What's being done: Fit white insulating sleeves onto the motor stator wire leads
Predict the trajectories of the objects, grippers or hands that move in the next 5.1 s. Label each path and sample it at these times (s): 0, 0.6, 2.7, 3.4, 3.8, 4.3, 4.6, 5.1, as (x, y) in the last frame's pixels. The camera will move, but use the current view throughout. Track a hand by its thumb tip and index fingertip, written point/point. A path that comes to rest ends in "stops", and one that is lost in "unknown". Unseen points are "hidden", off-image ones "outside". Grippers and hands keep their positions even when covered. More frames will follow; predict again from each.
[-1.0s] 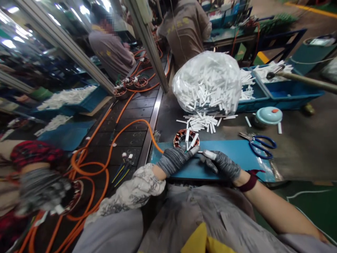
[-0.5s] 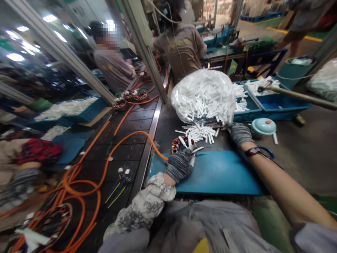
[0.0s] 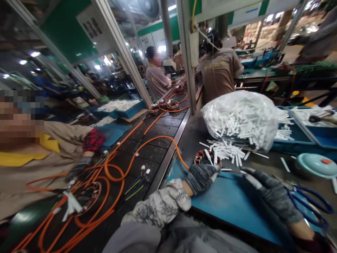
copper-wound stator with orange cable: (206, 161) (207, 161) (138, 159) (144, 156) stops
thin white insulating sleeve: (246, 159) (227, 171) hidden hidden hidden hidden hidden hidden
left hand: (218, 172)/(219, 169) (217, 173)/(219, 169) (136, 149)/(136, 148) (202, 162)/(203, 166) (203, 162)/(203, 162) (203, 162)/(203, 162) (204, 163)/(205, 162) (187, 141)/(186, 135)

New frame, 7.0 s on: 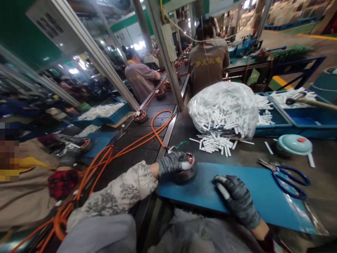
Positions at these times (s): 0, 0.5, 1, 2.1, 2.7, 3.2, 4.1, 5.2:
copper-wound stator with orange cable: (184, 167) (192, 180) (199, 189) (207, 184) (209, 179) (219, 181) (211, 179) (210, 178)
left hand: (190, 166)/(191, 158) (154, 143)/(150, 140) (161, 146)/(159, 139) (209, 175)/(210, 169) (202, 168)/(198, 169) unknown
right hand: (219, 185)/(215, 178) (191, 187)/(185, 175) (210, 180)/(207, 172) (217, 177)/(208, 169) (202, 170)/(202, 173) (213, 175)/(209, 168) (212, 176)/(211, 171) (224, 183)/(220, 173)

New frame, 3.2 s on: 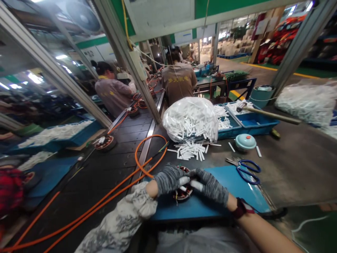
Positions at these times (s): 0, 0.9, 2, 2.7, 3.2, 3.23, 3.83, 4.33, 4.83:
copper-wound stator with orange cable: (182, 184) (180, 184) (183, 183) (181, 186) (182, 188) (183, 188) (181, 187) (180, 185) (176, 173)
right hand: (189, 182)/(186, 176) (189, 183)/(189, 178) (200, 187)/(195, 178) (185, 187)/(181, 184) (183, 186)/(184, 185) (184, 186)/(185, 182) (186, 207)/(182, 204) (185, 199)/(180, 193) (223, 152)/(227, 151)

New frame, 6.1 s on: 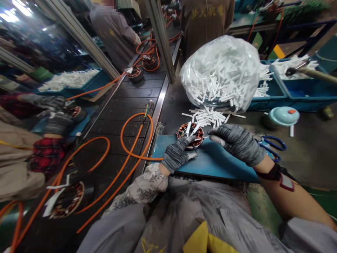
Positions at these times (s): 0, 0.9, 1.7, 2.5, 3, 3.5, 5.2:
copper-wound stator with orange cable: (190, 136) (190, 136) (191, 135) (190, 136) (190, 136) (190, 136) (109, 143)
white insulating sleeve: (207, 137) (200, 139) (200, 145) (198, 144) (200, 145) (202, 148) hidden
left hand: (196, 153)/(193, 137) (193, 150)/(195, 138) (194, 145)/(195, 141) (188, 149)/(193, 139) (189, 150)/(191, 140) (191, 149)/(192, 140) (124, 145)/(113, 134)
right hand: (212, 136)/(206, 133) (200, 139)/(206, 146) (207, 150)/(204, 145) (201, 143)/(198, 152) (196, 141)/(194, 156) (203, 137)/(197, 153) (221, 155)/(216, 154)

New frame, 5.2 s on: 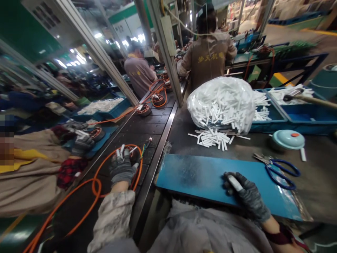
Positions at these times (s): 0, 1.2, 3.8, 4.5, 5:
copper-wound stator with orange cable: (123, 159) (122, 186) stops
copper-wound stator with orange cable: (143, 110) (143, 110) (178, 153) (193, 162) (204, 170)
left hand: (136, 162)/(128, 151) (176, 142)/(174, 135) (182, 167)/(175, 159) (174, 158)/(169, 156) (194, 159)/(194, 155)
right hand: (228, 177)/(223, 176) (223, 185)/(219, 180) (223, 184)/(218, 179) (192, 168)/(189, 160) (218, 172)/(210, 160)

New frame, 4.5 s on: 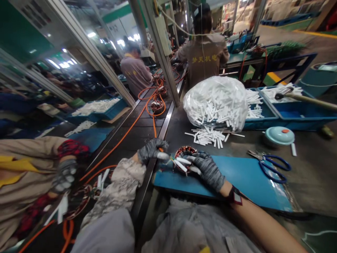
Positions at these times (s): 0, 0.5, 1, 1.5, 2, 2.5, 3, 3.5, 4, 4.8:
copper-wound stator with orange cable: (186, 160) (198, 170) (200, 170) (201, 171) (202, 169) (201, 169) (201, 168) (203, 169) (196, 161) (192, 155)
thin white insulating sleeve: (238, 135) (238, 135) (238, 135) (238, 135) (238, 135) (238, 135) (238, 135) (238, 135) (236, 137) (204, 165)
left hand: (171, 157)/(166, 156) (190, 158)/(190, 155) (198, 163)/(198, 160) (206, 169)/(203, 168) (206, 160)/(204, 149) (200, 169)/(205, 165) (199, 170)/(205, 169) (211, 179)/(214, 159) (202, 177)/(203, 155) (202, 165)/(201, 151)
right hand: (189, 167)/(186, 160) (214, 169)/(206, 158) (206, 167)/(204, 168) (208, 166)/(204, 159) (213, 181)/(204, 173) (205, 175)/(199, 171) (204, 172)/(202, 172) (225, 165)/(222, 162) (238, 143)/(237, 141) (210, 169)/(206, 166)

